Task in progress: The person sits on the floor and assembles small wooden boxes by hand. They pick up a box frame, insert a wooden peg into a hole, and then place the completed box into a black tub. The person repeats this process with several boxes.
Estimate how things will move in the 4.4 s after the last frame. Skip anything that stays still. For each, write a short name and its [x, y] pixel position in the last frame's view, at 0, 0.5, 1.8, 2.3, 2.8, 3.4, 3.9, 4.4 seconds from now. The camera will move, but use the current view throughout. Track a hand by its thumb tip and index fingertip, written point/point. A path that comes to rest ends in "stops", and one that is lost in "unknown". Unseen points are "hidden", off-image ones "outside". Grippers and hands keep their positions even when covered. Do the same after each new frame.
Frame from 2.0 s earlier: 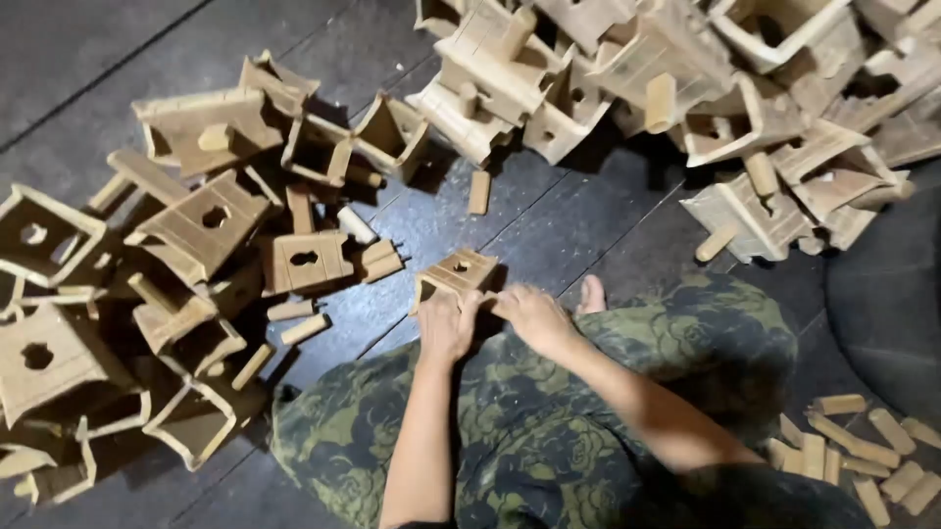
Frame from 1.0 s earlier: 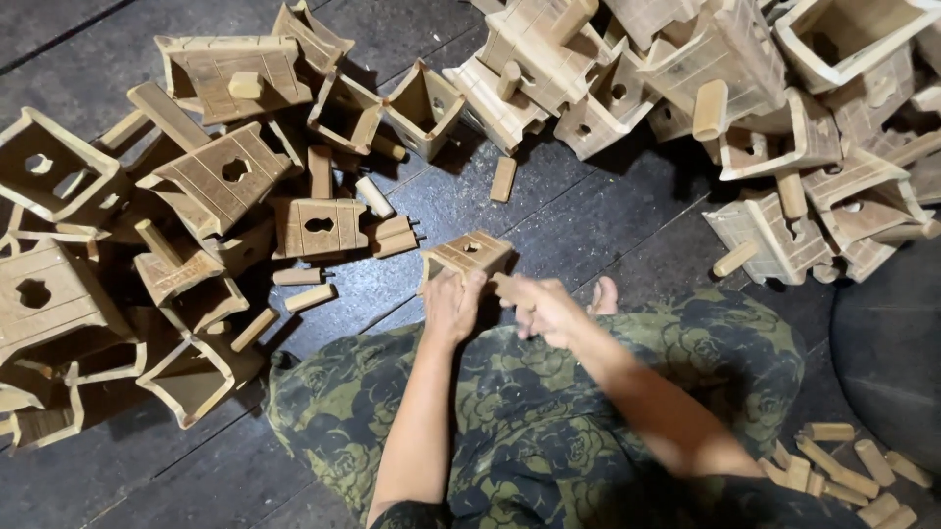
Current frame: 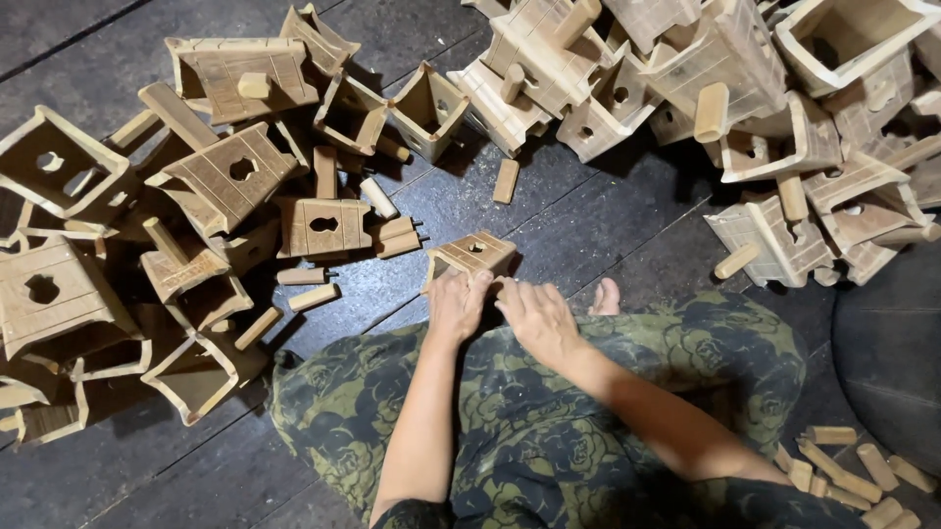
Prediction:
wooden box frame with cutout: [470, 259] [468, 261] [469, 262] [468, 261] [469, 260] [500, 297] [507, 291] [518, 311]
wooden peg handle: [503, 287] [502, 287] [517, 296] [505, 289] [504, 287] [518, 273] [525, 250] [536, 269]
left hand: [488, 273]/[471, 298] [484, 273]/[469, 300] [491, 273]/[471, 301] [492, 272]/[474, 301] [493, 274]/[472, 300] [493, 321]/[480, 327] [503, 298]/[492, 295] [503, 297]/[498, 292]
right hand: [497, 299]/[505, 278] [502, 298]/[502, 277] [513, 275]/[506, 285] [506, 298]/[509, 295] [507, 283]/[511, 318] [532, 213]/[512, 231] [522, 207]/[505, 227] [536, 228]/[510, 224]

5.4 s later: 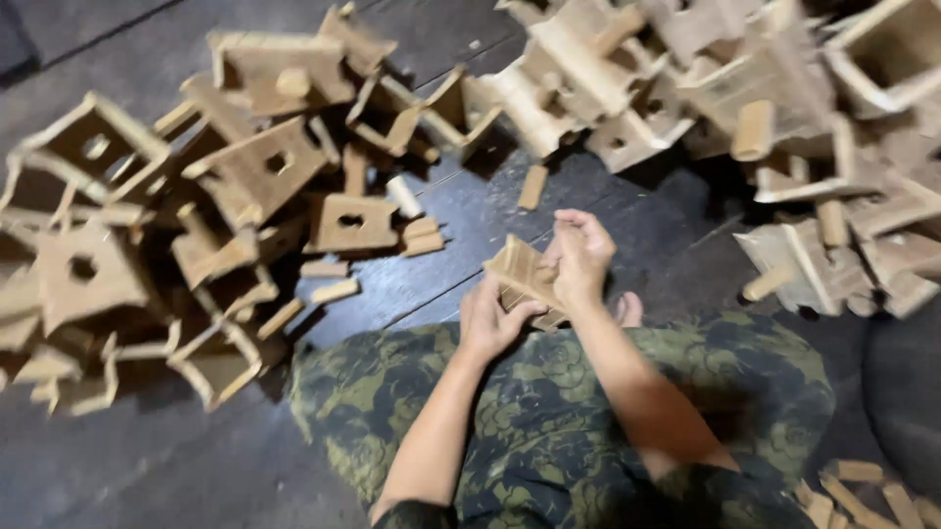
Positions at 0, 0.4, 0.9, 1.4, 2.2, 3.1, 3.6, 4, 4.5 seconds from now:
wooden box frame with cutout: [526, 282] [524, 279] [520, 274] [523, 292] [534, 294] [545, 322] [541, 303] [517, 293] [233, 264]
wooden peg handle: [550, 267] [550, 256] [553, 246] [554, 265] [563, 269] [564, 284] [563, 274] [537, 262] [186, 239]
left hand: [548, 307]/[516, 290] [521, 303]/[498, 265] [530, 298]/[499, 285] [528, 306]/[498, 286] [545, 309]/[515, 286] [536, 310]/[528, 287] [550, 318]/[518, 285] [540, 309]/[498, 293] [230, 316]/[229, 320]
right hand: [561, 228]/[560, 215] [542, 263]/[552, 236] [533, 257]/[546, 229] [537, 281]/[542, 256] [542, 247]/[542, 237] [567, 256]/[543, 231] [560, 232]/[553, 226] [540, 221]/[539, 217] [598, 271]/[594, 260]

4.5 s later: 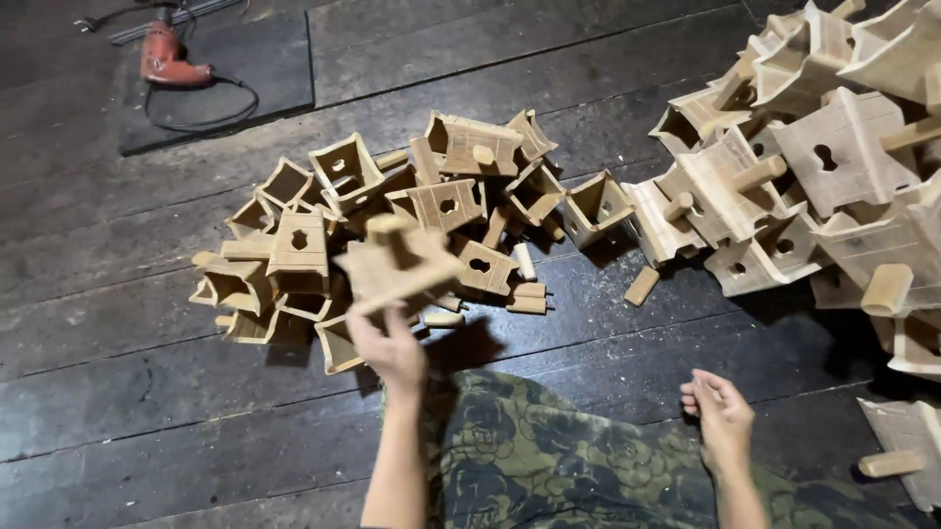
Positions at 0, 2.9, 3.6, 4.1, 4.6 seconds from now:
wooden box frame with cutout: [397, 269] [431, 302] [416, 302] stops
wooden peg handle: [390, 238] hidden [447, 342] stops
right hand: [698, 386]/[696, 374] outside unknown

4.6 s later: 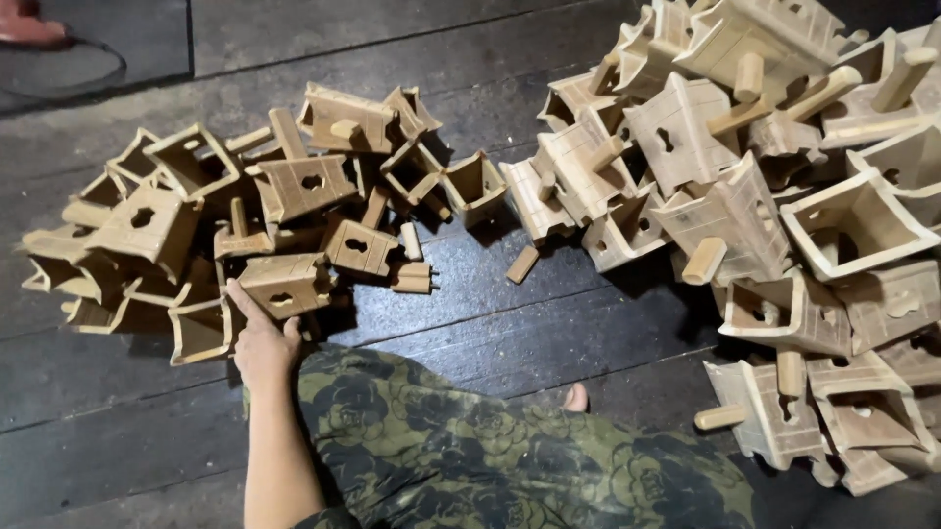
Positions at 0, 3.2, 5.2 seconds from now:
left hand: [296, 321]/[228, 284] [451, 363]/[437, 319] [448, 370]/[439, 325]
right hand: [849, 281]/[854, 281] [849, 516]/[878, 469] unknown

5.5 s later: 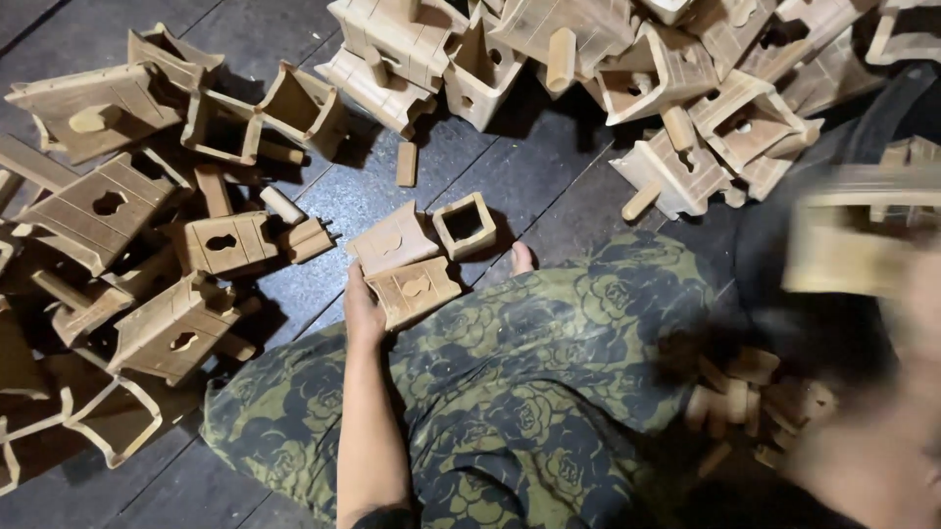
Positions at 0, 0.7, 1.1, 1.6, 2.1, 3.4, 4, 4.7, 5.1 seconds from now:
pale pinkish wooden box frame: [393, 241] [390, 237] [390, 237] [390, 237] [390, 237] [390, 237] [377, 204] [393, 183] [393, 183]
wooden box frame with cutout: [413, 291] [406, 290] [413, 288] [410, 286] [410, 286] [341, 273] [324, 277] [354, 246] [354, 267]
wooden box frame with cutout: [856, 232] [519, 207] stops
wooden peg handle: hidden hidden [741, 317] [737, 306] [687, 241] [480, 326] [405, 244] [404, 253] [411, 267]
left hand: [403, 289]/[370, 260] [396, 282]/[368, 256] [381, 288]/[356, 252] [363, 289]/[340, 257] [357, 277]/[342, 257] [323, 299]/[309, 284] [321, 299]/[296, 286] [361, 277]/[332, 266] [356, 276]/[337, 265]
right hand: [833, 238]/[890, 200] [535, 245]/[537, 222] [739, 308]/[741, 312] [732, 298]/[741, 293] [684, 234]/[686, 227] [467, 342]/[466, 318] [394, 263]/[394, 246] [390, 256]/[396, 246] [403, 278]/[403, 264]

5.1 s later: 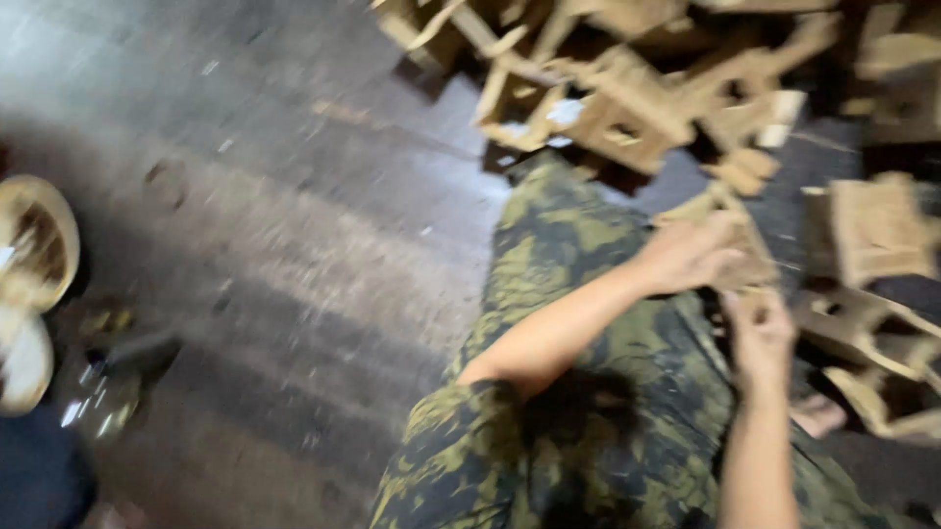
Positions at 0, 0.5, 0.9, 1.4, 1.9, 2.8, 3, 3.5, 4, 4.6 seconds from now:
wooden box frame with cutout: [723, 242] [740, 261] [751, 266] [752, 270] [749, 264] [752, 268] [758, 271] stops
wooden peg handle: [753, 306] [762, 335] [751, 311] [743, 314] [757, 308] [753, 312] [734, 314] [727, 317] [724, 315] [743, 319]
left hand: [732, 259]/[731, 231] [760, 245]/[741, 253] [767, 265]/[750, 269] [769, 278]/[733, 287] [763, 271]/[728, 280] [758, 289]/[732, 290] [757, 286]/[736, 288] [758, 301]/[729, 292] [759, 308]/[729, 297] [760, 301]/[734, 293]
right hand: [734, 302]/[748, 292] [749, 326]/[763, 310] [738, 314]/[760, 297] [733, 318]/[737, 307] [732, 318]/[771, 301] [753, 321]/[748, 309] [764, 315]/[740, 306] [750, 326]/[730, 314] [739, 322]/[718, 312] [753, 325]/[732, 327]

